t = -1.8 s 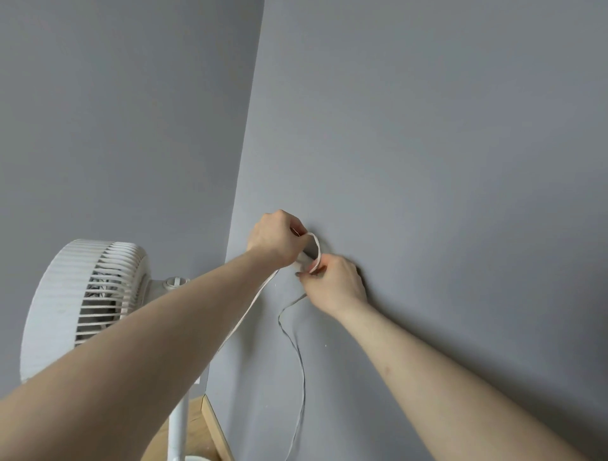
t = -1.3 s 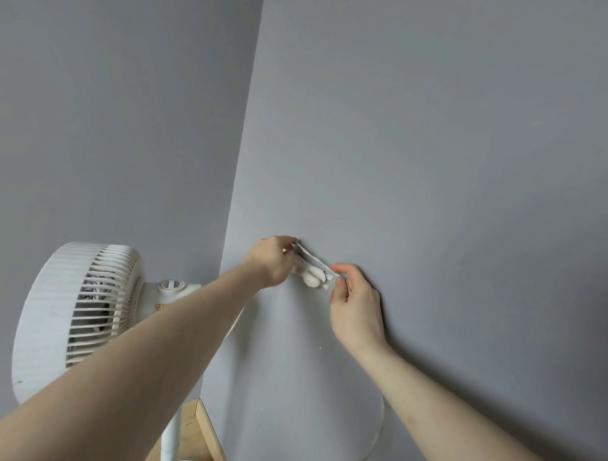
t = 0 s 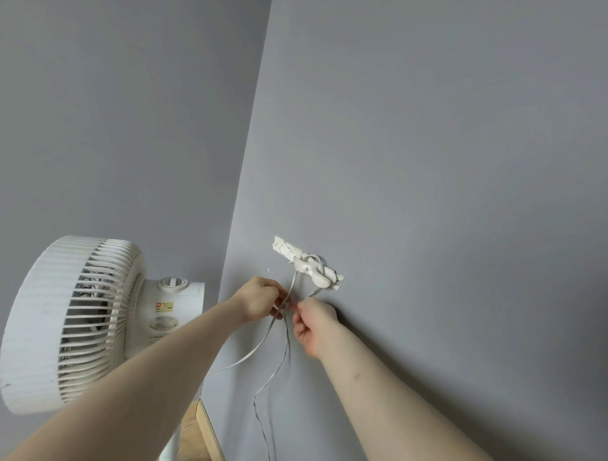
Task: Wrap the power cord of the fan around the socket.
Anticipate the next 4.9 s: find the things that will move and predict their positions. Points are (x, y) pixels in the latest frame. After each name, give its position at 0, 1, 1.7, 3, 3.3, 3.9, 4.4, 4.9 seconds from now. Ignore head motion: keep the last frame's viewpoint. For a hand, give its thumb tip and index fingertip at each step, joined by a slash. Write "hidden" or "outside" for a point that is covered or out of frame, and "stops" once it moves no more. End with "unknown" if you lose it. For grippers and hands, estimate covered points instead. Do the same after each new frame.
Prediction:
white fan power cord: (287, 323) (273, 290) (271, 262) (308, 139) (341, 81) outside (380, 218) (369, 260)
left hand: (268, 297)/(286, 305) (269, 261)/(271, 255) (278, 215)/(284, 209) (284, 60)/(283, 58) outside outside (347, 209)/(359, 208) (318, 284)/(328, 254)
right hand: (301, 312)/(293, 306) (313, 274)/(324, 241) (323, 285)/(314, 263) (325, 296)/(318, 277) (316, 278)/(322, 260) (352, 188)/(340, 188) (378, 204)/(365, 194) (399, 264)/(381, 251)

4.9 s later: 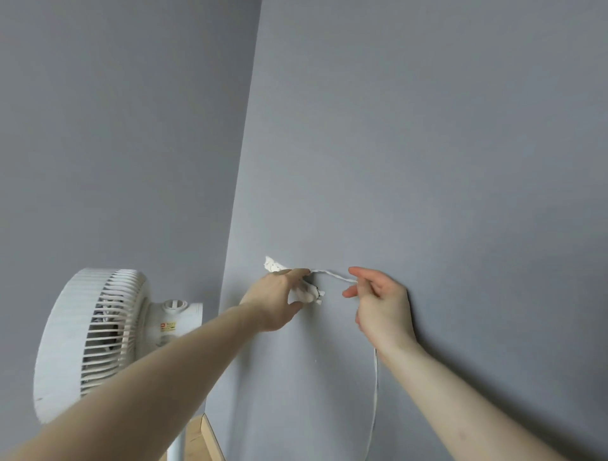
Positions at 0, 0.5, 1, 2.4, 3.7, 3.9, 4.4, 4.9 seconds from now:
white fan power cord: (340, 278) (316, 325) (325, 320) (339, 291) (267, 348) (266, 342) (266, 292) (286, 227)
left hand: (300, 300)/(310, 273) (306, 297)/(309, 282) (305, 298)/(312, 280) (306, 297)/(310, 279) (258, 326)/(278, 320) (258, 314)/(275, 305) (270, 255)/(278, 243) (269, 201)/(267, 200)
right hand: (366, 280)/(350, 270) (314, 357)/(317, 330) (312, 362)/(317, 325) (360, 312)/(342, 291) (277, 328)/(264, 312) (288, 336)/(272, 321) (307, 311)/(294, 284) (305, 310)/(293, 285)

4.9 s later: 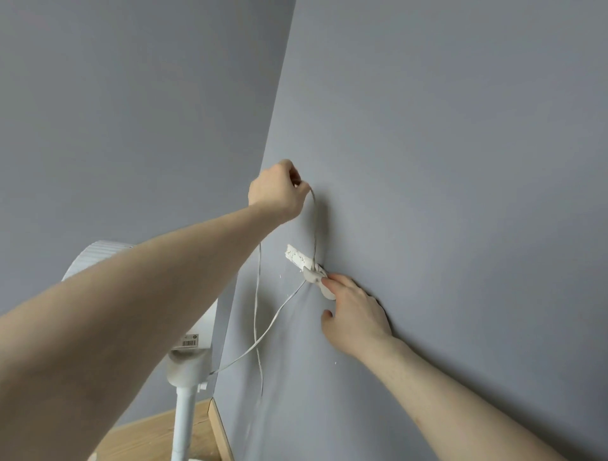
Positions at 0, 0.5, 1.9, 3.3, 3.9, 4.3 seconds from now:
white fan power cord: (314, 214) (373, 152) (366, 335) (377, 325) (322, 330) (289, 344)
left hand: (299, 183)/(296, 182) (365, 93)/(359, 97) (248, 195)/(270, 196) (328, 298)/(334, 279) (303, 294)/(326, 272) (264, 317)/(274, 318)
right hand: (331, 307)/(318, 279) (332, 273)/(335, 251) (418, 267)/(398, 245) (378, 370)/(373, 338) (321, 371)/(316, 351) (290, 322)/(288, 301)

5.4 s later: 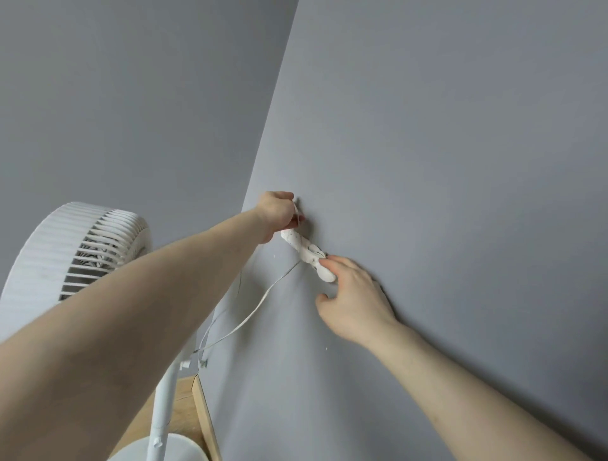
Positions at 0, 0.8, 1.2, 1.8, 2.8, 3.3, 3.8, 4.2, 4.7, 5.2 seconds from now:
white fan power cord: (296, 211) (312, 162) (362, 94) (427, 63) (382, 267) (354, 311) (317, 304) (280, 321) (286, 266) (297, 211)
left hand: (281, 215)/(290, 200) (304, 122)/(296, 120) (342, 21)/(347, 22) outside (311, 287)/(319, 247) (318, 276)/(327, 248) (283, 263)/(299, 234) (259, 300)/(270, 297) (260, 277)/(276, 260) (275, 220)/(290, 202)
right hand: (326, 293)/(318, 260) (330, 290)/(317, 259) (328, 296)/(319, 259) (350, 202)/(351, 177) (409, 299)/(398, 272) (336, 359)/(345, 320) (304, 339)/(306, 325) (285, 304)/(275, 292) (305, 312)/(285, 289) (328, 293)/(322, 256)

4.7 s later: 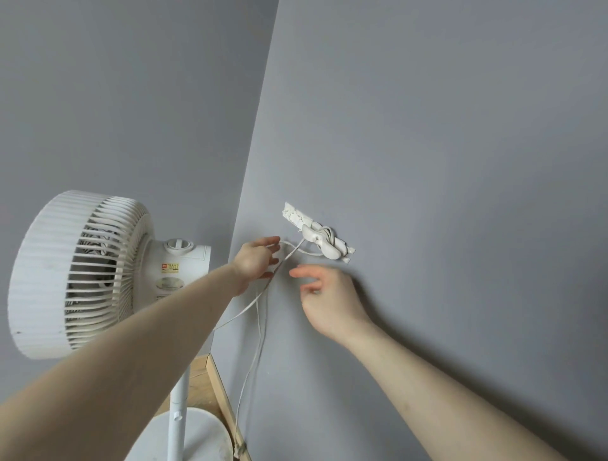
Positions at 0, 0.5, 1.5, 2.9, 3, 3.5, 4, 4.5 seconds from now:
white fan power cord: (290, 245) (298, 189) (339, 115) (393, 232) (399, 244) (351, 296) (318, 279) (276, 295)
left hand: (264, 257)/(279, 240) (276, 199)/(291, 180) (332, 71)/(328, 57) (316, 262)/(328, 222) (319, 266)/(331, 225) (331, 252)/(334, 234) (268, 250)/(280, 232) (270, 275)/(292, 272)
right hand: (311, 289)/(289, 269) (333, 270)/(326, 233) (333, 272)/(322, 236) (426, 257)/(408, 239) (426, 278)/(403, 261) (340, 342)/(339, 312) (301, 310)/(305, 303) (290, 279)/(282, 262)

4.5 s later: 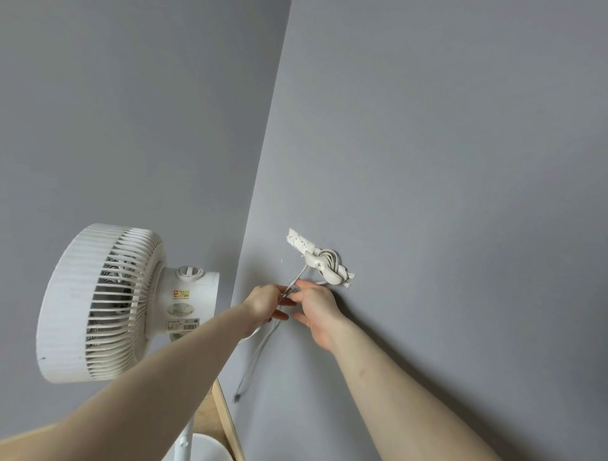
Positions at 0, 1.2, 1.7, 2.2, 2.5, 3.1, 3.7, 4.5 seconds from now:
white fan power cord: (280, 318) (322, 223) (366, 159) (403, 276) (391, 304) (357, 328) (337, 323) (292, 318)
left hand: (274, 299)/(296, 296) (318, 203)/(319, 203) (369, 117)/(359, 126) (390, 272)/(396, 276) (304, 281)/(314, 263) (303, 297)/(328, 247) (301, 279)/(333, 259) (269, 290)/(278, 272)
right hand: (293, 303)/(286, 286) (335, 299)/(321, 266) (341, 295)/(324, 273) (392, 235)/(375, 234) (387, 291)/(372, 283) (359, 348)/(342, 339) (326, 346)/(319, 339) (309, 307)/(300, 299)

